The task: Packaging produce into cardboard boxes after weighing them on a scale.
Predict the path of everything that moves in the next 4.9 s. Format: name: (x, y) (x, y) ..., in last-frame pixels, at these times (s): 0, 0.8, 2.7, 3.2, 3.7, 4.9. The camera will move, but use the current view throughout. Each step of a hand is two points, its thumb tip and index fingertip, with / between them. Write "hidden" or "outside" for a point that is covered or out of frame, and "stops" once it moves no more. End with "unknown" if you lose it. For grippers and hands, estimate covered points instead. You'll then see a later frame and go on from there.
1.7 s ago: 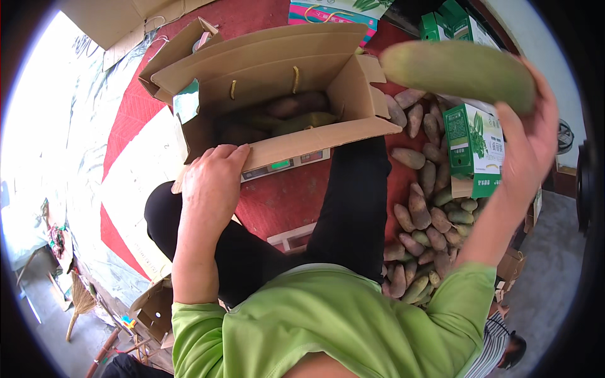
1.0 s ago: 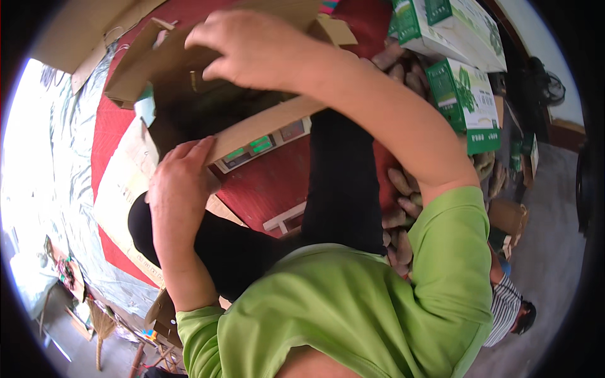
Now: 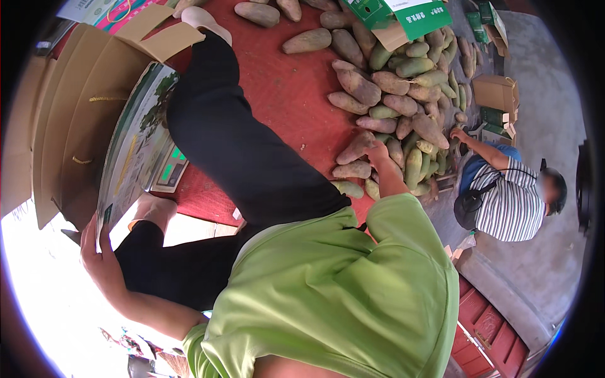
green and white cardboard gift box: (109, 132) (109, 136) (114, 164) (118, 156) (95, 169) (95, 138)
left hand: (100, 229)/(96, 214) (110, 233)/(100, 213) (103, 215)/(90, 202) (102, 207)/(87, 192) (101, 221)/(86, 207) (89, 238)/(89, 236)
right hand: (362, 148)/(369, 141) (355, 134)/(369, 130) (322, 101)/(316, 100) (322, 120)/(319, 122) (311, 126)/(308, 126) (48, 63)/(49, 54)

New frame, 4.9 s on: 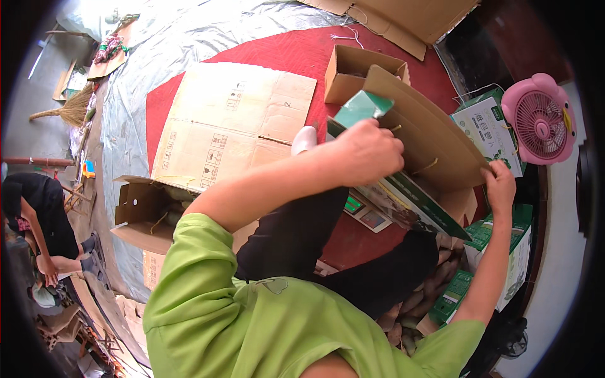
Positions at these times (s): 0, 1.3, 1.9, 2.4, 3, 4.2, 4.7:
green and white cardboard gift box: (411, 165) (221, 205) stops
green and white cardboard gift box: (454, 298) (454, 298) (454, 298) (454, 298) (455, 309) (441, 313) (503, 188)
left hand: (378, 165)/(379, 165) (137, 169)/(137, 166) (263, 153)/(270, 150) (394, 217)/(399, 214) (397, 226)/(400, 225) (403, 209)/(407, 204) (426, 163)/(458, 138)
right hand: (485, 171)/(489, 169) (240, 103)/(253, 100) (430, 275)/(428, 274) (416, 328)/(411, 327) (434, 330)/(431, 330) (501, 322)/(502, 323) (532, 251)/(534, 250)

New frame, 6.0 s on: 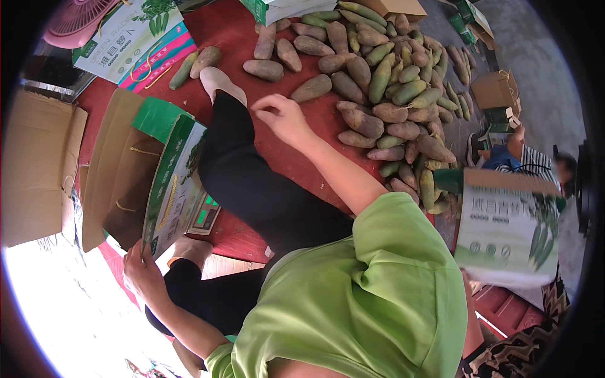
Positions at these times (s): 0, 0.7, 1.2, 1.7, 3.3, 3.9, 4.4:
green and white cardboard gift box: (147, 175) (148, 176) (151, 182) (146, 180) (153, 197) (151, 177) (152, 180)
right hand: (260, 113)/(256, 108) (303, 151)/(300, 144) (361, 156)/(360, 149) (367, 148)/(373, 154) (119, 183)/(109, 171) (311, 140)/(309, 134) (348, 165)/(349, 160)

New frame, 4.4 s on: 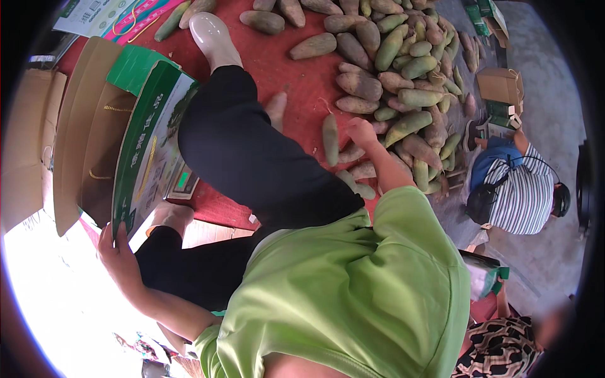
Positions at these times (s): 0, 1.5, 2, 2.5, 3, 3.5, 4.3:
green and white cardboard gift box: (128, 142) (111, 157) (119, 165) (123, 137) (127, 140) (122, 138) (114, 168)
green radish with thin root: (330, 139) outside (87, 155) hidden hidden hidden hidden
brownish radish: hidden hidden hidden (316, 98) (316, 98) (300, 107) hidden
left hand: (118, 224)/(118, 222) (131, 231)/(128, 217) (128, 231)/(126, 216) (122, 227)/(120, 217) (117, 229)/(117, 227) (120, 235)/(119, 225) (131, 231)/(126, 217)
right hand: (345, 131)/(346, 126) outside (105, 142)/(79, 135) (291, 54)/(296, 40) (323, 106)/(333, 106) (307, 98)/(295, 92) (324, 115)/(316, 103)

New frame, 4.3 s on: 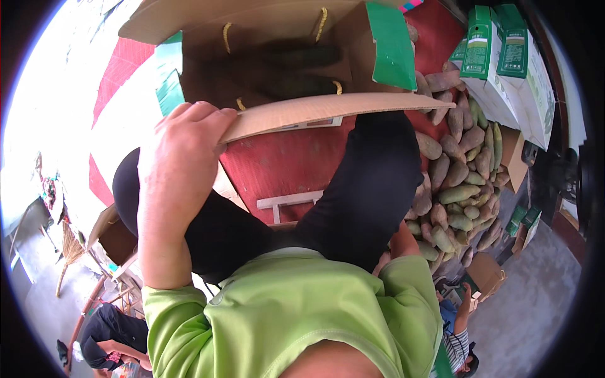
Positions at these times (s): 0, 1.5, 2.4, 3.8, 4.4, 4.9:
green and white cardboard gift box: (284, 66) (271, 71) (298, 49) (256, 65) (310, 61) (288, 49)
green radish: hidden hidden (346, 169) (281, 5) (289, 73) (289, 73)
left hand: (218, 136)/(229, 116) (212, 131)/(227, 116) (195, 125)/(206, 111) (226, 153)/(231, 127) (211, 131)/(224, 114) (192, 120)/(200, 110)
right hand: (381, 189)/(384, 176) (276, 9)/outside (351, 169)/(355, 173) (280, 21)/outside (451, 100)/(453, 92) (353, 154)/(359, 149)

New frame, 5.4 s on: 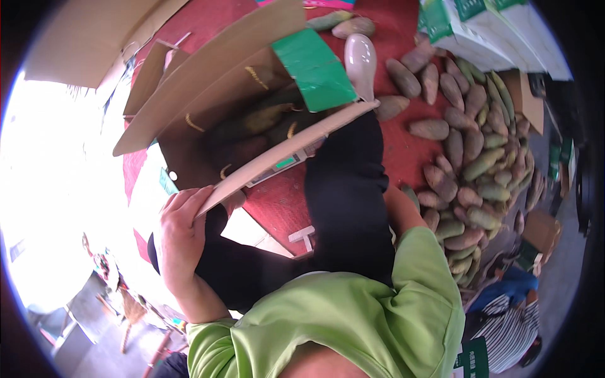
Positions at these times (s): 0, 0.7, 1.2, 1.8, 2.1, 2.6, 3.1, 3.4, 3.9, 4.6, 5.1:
green and white cardboard gift box: (246, 113) (212, 131) (212, 131) (207, 137) (228, 127) (241, 105) (244, 112) (243, 118) (226, 123) (204, 134) (235, 128)
green radish: (409, 198) (416, 123) outside (230, 102) (242, 110) (242, 110) (242, 110) (242, 110) (242, 110) (242, 110) hidden
green radish: (386, 157) (386, 157) (386, 157) (386, 157) (386, 157) (386, 157) (381, 125) (395, 113) (446, 69) (217, 125) (240, 119)
left hand: (195, 210)/(202, 193) (207, 214)/(209, 191) (209, 214)/(210, 192) (202, 209)/(210, 190) (200, 209)/(209, 189) (190, 205)/(198, 190) (194, 216)/(202, 193) (200, 220)/(205, 194) (202, 211)/(208, 192) (204, 209)/(210, 193) (198, 207)/(205, 191)
right hand: (367, 142)/(361, 133) (423, 139)/(426, 117) (239, 84)/outside (213, 102)/(217, 98) (369, 33)/(352, 11) (389, 153)/(393, 145) (377, 144)/(389, 129) (384, 146)/(397, 130) (451, 75)/(483, 56) (216, 104)/(232, 56) (320, 48)/(317, 31)

